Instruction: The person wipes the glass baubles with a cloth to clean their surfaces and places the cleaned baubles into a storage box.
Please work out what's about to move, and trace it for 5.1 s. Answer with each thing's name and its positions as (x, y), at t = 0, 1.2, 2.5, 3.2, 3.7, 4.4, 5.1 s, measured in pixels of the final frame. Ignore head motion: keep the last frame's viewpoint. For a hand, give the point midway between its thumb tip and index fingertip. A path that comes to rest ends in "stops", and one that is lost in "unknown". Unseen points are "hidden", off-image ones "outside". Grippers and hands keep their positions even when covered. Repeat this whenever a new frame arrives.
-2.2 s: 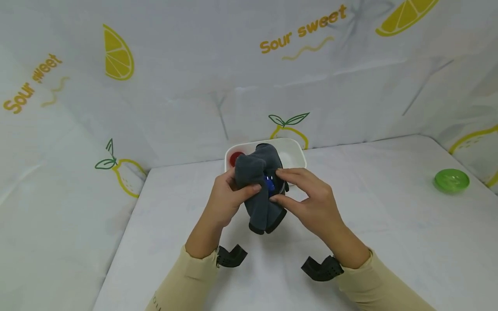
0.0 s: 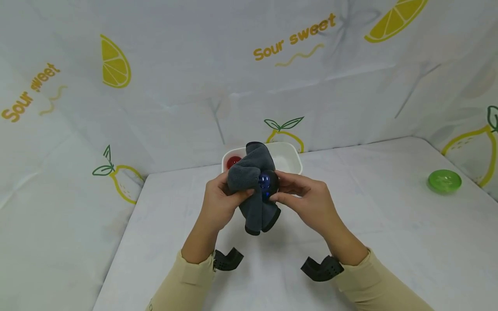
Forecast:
right hand: (279, 187) (277, 171) (273, 171) (274, 175) (278, 174) (273, 184) (273, 180)

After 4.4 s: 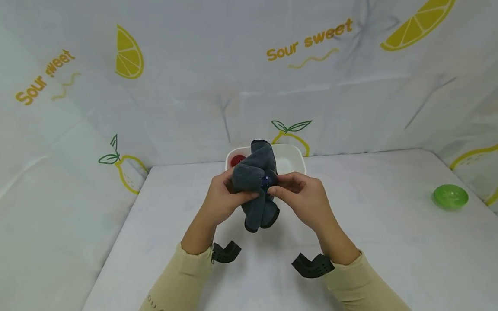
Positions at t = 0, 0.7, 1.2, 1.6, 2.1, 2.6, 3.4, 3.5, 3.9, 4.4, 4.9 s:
left hand: (261, 182) (265, 180) (255, 172) (261, 175) (265, 182) (262, 182) (260, 180) (260, 179) (258, 177) (254, 174) (260, 176)
right hand: (278, 185) (278, 182) (276, 184) (278, 182) (282, 188) (282, 195) (270, 190) (271, 188) (274, 181) (275, 181) (275, 185)

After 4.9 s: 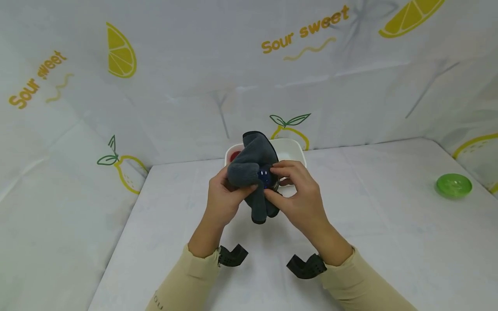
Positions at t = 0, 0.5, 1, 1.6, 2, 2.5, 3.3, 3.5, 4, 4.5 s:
left hand: (258, 173) (252, 174) (254, 177) (260, 181) (257, 178) (256, 174) (254, 172) (256, 178) (256, 184) (259, 186)

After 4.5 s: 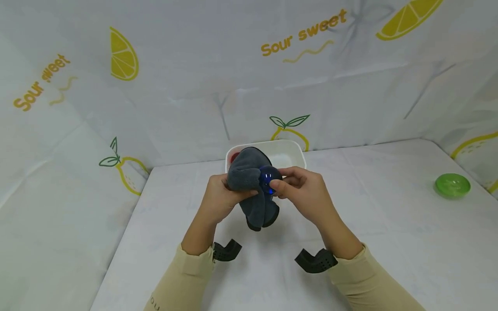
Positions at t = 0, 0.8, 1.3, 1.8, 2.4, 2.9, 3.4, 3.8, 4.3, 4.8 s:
right hand: (279, 179) (274, 185) (277, 188) (276, 193) (273, 183) (276, 183) (274, 183) stops

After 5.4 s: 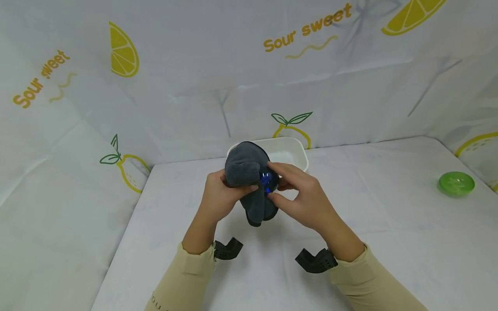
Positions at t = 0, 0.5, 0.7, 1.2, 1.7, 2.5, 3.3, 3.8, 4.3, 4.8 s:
dark gray cloth: (249, 176) (248, 177) (249, 178) (250, 177) (253, 177) (249, 178) (252, 177) (245, 174) (211, 166) (212, 188)
blue glass bauble: (268, 181) (269, 182) (269, 181) (269, 180) (272, 177) (268, 181) (271, 178) (267, 181) (275, 168) (265, 160)
left hand: (259, 180) (257, 183) (258, 182) (259, 183) (265, 183) (258, 181) (264, 187) (252, 179) (214, 173) (212, 193)
right hand: (275, 180) (277, 178) (278, 181) (277, 182) (278, 181) (275, 184) (284, 175) (273, 183) (279, 167) (266, 160)

